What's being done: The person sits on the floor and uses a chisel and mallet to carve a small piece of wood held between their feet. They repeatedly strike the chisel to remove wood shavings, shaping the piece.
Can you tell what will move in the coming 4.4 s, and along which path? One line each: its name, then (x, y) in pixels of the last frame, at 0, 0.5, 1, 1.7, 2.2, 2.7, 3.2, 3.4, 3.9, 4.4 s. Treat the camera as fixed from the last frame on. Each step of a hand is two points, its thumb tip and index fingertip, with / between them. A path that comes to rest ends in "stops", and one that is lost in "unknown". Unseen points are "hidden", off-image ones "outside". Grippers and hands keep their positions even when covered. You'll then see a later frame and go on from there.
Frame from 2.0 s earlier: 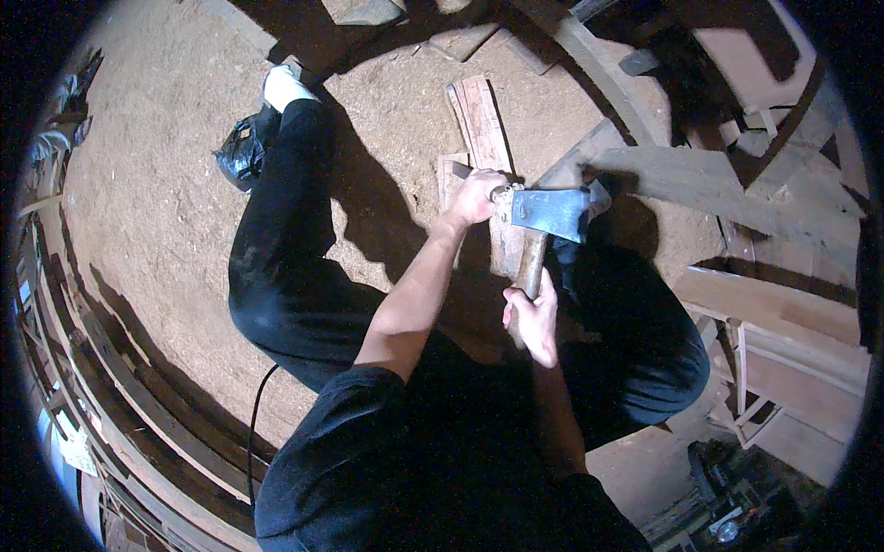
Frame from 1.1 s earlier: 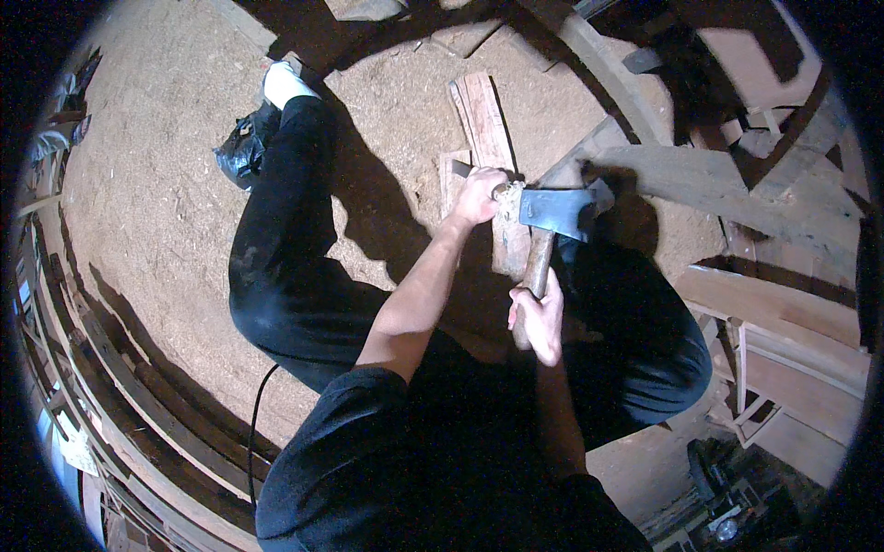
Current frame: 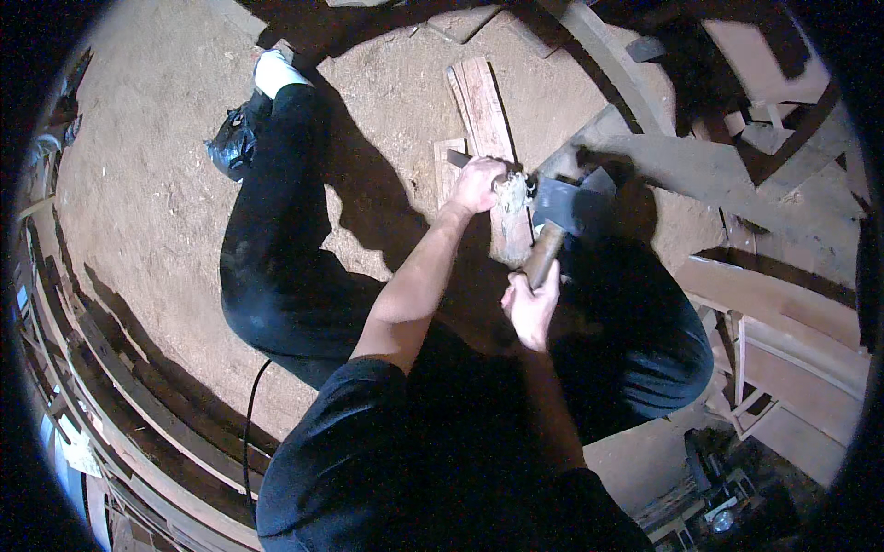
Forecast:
hatchet with wooden handle: (555, 232) (559, 241) (557, 242) (576, 254) (557, 240) (548, 240) (560, 240) (542, 242) (530, 237) (543, 241)
chisel with frayed wooden handle: (486, 175) (491, 191) (499, 189) (496, 186) (496, 180) (490, 181) (488, 176) (485, 178) (455, 187) (473, 188)
left hand: (499, 189)/(500, 180) (501, 210)/(507, 197) (508, 210)/(516, 199) (502, 207)/(511, 193) (516, 192)/(509, 185) (513, 189)/(509, 184) (509, 187)/(503, 183) (513, 187)/(500, 186) (479, 186)/(469, 180) (505, 197)/(490, 190)
right hand: (514, 279)/(532, 262) (522, 286)/(538, 263) (520, 289)/(533, 267) (535, 291)/(552, 268) (521, 282)/(534, 270) (512, 285)/(527, 266) (517, 281)/(534, 261) (512, 286)/(522, 269) (500, 286)/(510, 272) (511, 286)/(520, 268)

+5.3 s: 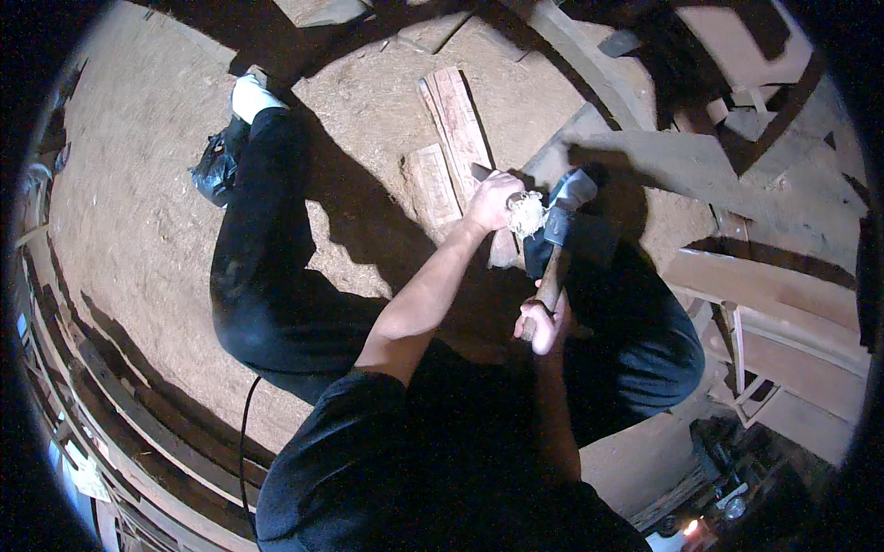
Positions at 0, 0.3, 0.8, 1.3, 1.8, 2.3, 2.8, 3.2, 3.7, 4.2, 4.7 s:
hatchet with wooden handle: (561, 251) (560, 252) (555, 250) (556, 246) (568, 251) (564, 252) (557, 245) (550, 242) (559, 236) (580, 249) (551, 241)
right hand: (528, 304)/(539, 280) (528, 309)/(539, 282) (522, 301)/(537, 280) (524, 294)/(539, 276) (533, 300)/(548, 277) (529, 302)/(543, 280) (525, 297)/(535, 282) (528, 285)/(531, 281) (526, 290)/(535, 278) (529, 289)/(541, 276) (521, 287)/(532, 270)

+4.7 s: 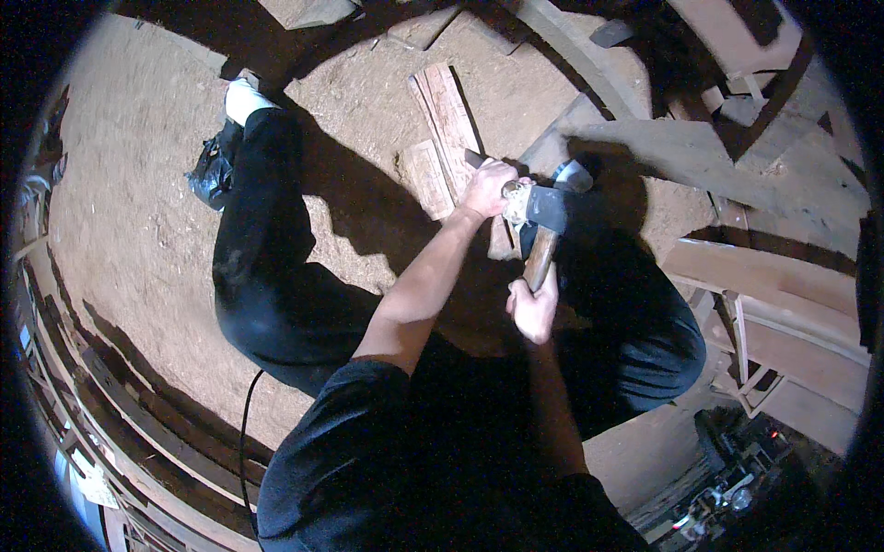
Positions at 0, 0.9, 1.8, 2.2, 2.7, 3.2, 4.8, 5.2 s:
hatchet with wooden handle: (547, 233) (556, 238) (554, 241) (556, 239) (556, 241) (575, 248) (582, 228) (567, 206)
chisel with frayed wooden handle: (495, 181) (511, 174) (498, 177) (502, 178) (501, 179) (502, 169) stops
left hand: (515, 193)/(512, 184) (539, 177)/(526, 174) (514, 191)/(516, 180) (517, 191)/(518, 181) (515, 196)/(518, 183) (524, 178)/(516, 169) (523, 172)/(514, 165) (517, 168)/(512, 162)
right hand: (518, 281)/(529, 263) (524, 292)/(534, 269) (526, 293)/(532, 269) (526, 294)/(534, 269) (528, 293)/(535, 270) (541, 292)/(550, 270) (542, 259)/(556, 244) (535, 256)/(549, 237)

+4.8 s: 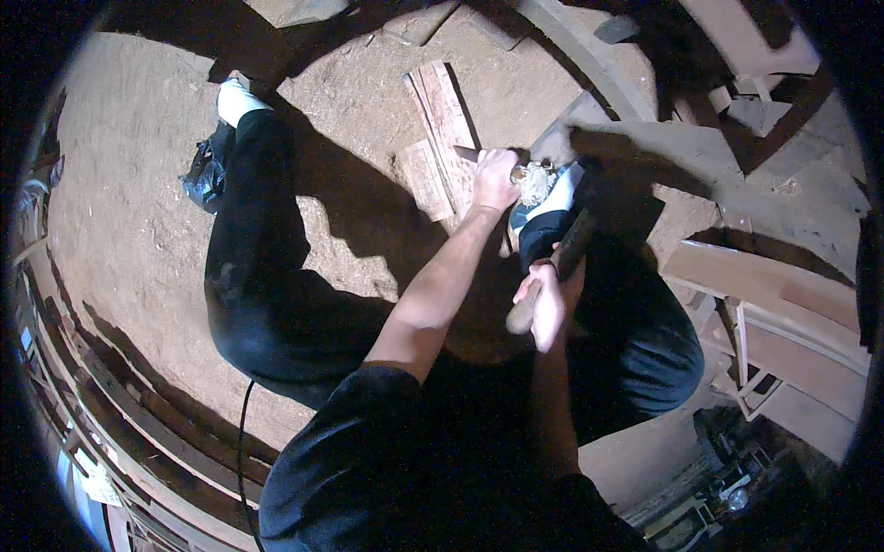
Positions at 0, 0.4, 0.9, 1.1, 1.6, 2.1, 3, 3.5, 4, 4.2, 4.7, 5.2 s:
hatchet with wooden handle: (581, 232) (566, 210) (563, 206) (571, 210) (560, 219) (570, 225) (554, 249) (547, 246) (542, 247) (542, 247) (547, 216) (588, 236)
right hand: (540, 264)/(556, 247) (533, 261)/(548, 241) (533, 261)/(546, 241) (534, 259)/(546, 242) (527, 271)/(536, 253) (538, 281)/(548, 257) (529, 308)/(532, 280) (526, 305)/(528, 279) (521, 309)/(524, 283) (519, 308)/(525, 282) (513, 270)/(526, 258) (536, 277)/(560, 252)

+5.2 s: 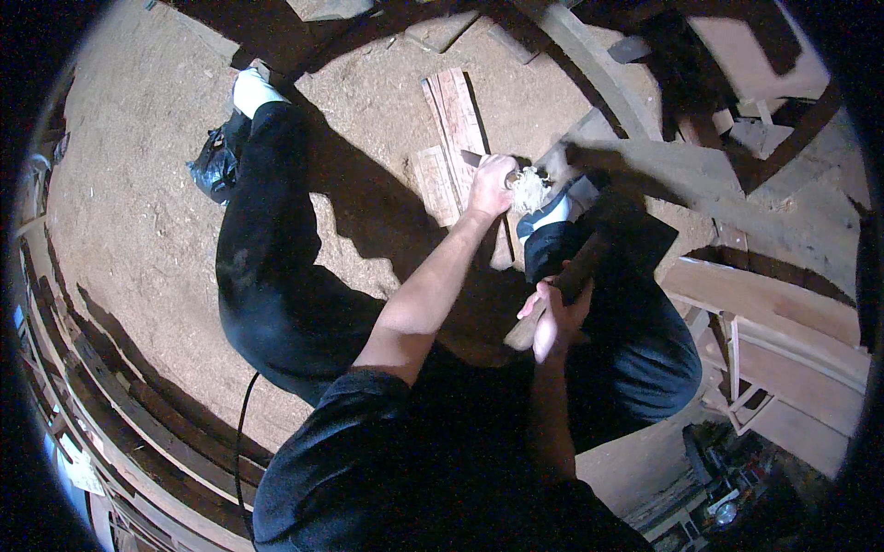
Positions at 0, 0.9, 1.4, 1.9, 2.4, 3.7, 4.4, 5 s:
hatchet with wooden handle: (597, 248) (556, 221) (562, 223) (585, 231) (559, 222) (560, 230) (582, 237) (576, 220)
right hand: (545, 286)/(568, 263) (525, 278)/(547, 262) (526, 280)/(553, 255) (543, 289)/(561, 262) (528, 272)/(559, 252) (531, 282)/(557, 265) (535, 271)/(565, 253) (540, 272)/(559, 250)

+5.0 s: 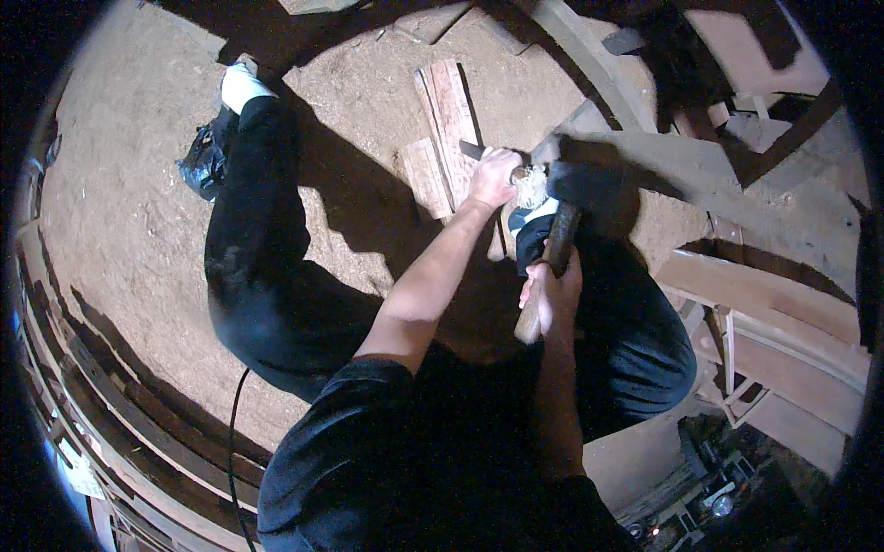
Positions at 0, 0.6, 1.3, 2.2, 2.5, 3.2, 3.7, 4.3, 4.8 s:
hatchet with wooden handle: (569, 214) (560, 223) (573, 224) (557, 221) (580, 266) (568, 280) (570, 244) (559, 249) (578, 218)
left hand: (516, 179)/(513, 170) (518, 173)/(514, 166) (516, 173)/(510, 166) (515, 176)/(513, 168) (515, 181)/(512, 172) (515, 181)/(511, 172) (524, 178)/(516, 170) (528, 160)/(515, 153) (528, 163)/(517, 159)
right hand: (533, 267)/(552, 244) (521, 275)/(539, 251) (533, 277)/(556, 252) (527, 280)/(535, 255) (536, 330)/(546, 295) (544, 332)/(555, 328) (525, 311)/(535, 304) (518, 316)/(526, 308) (530, 279)/(540, 272)

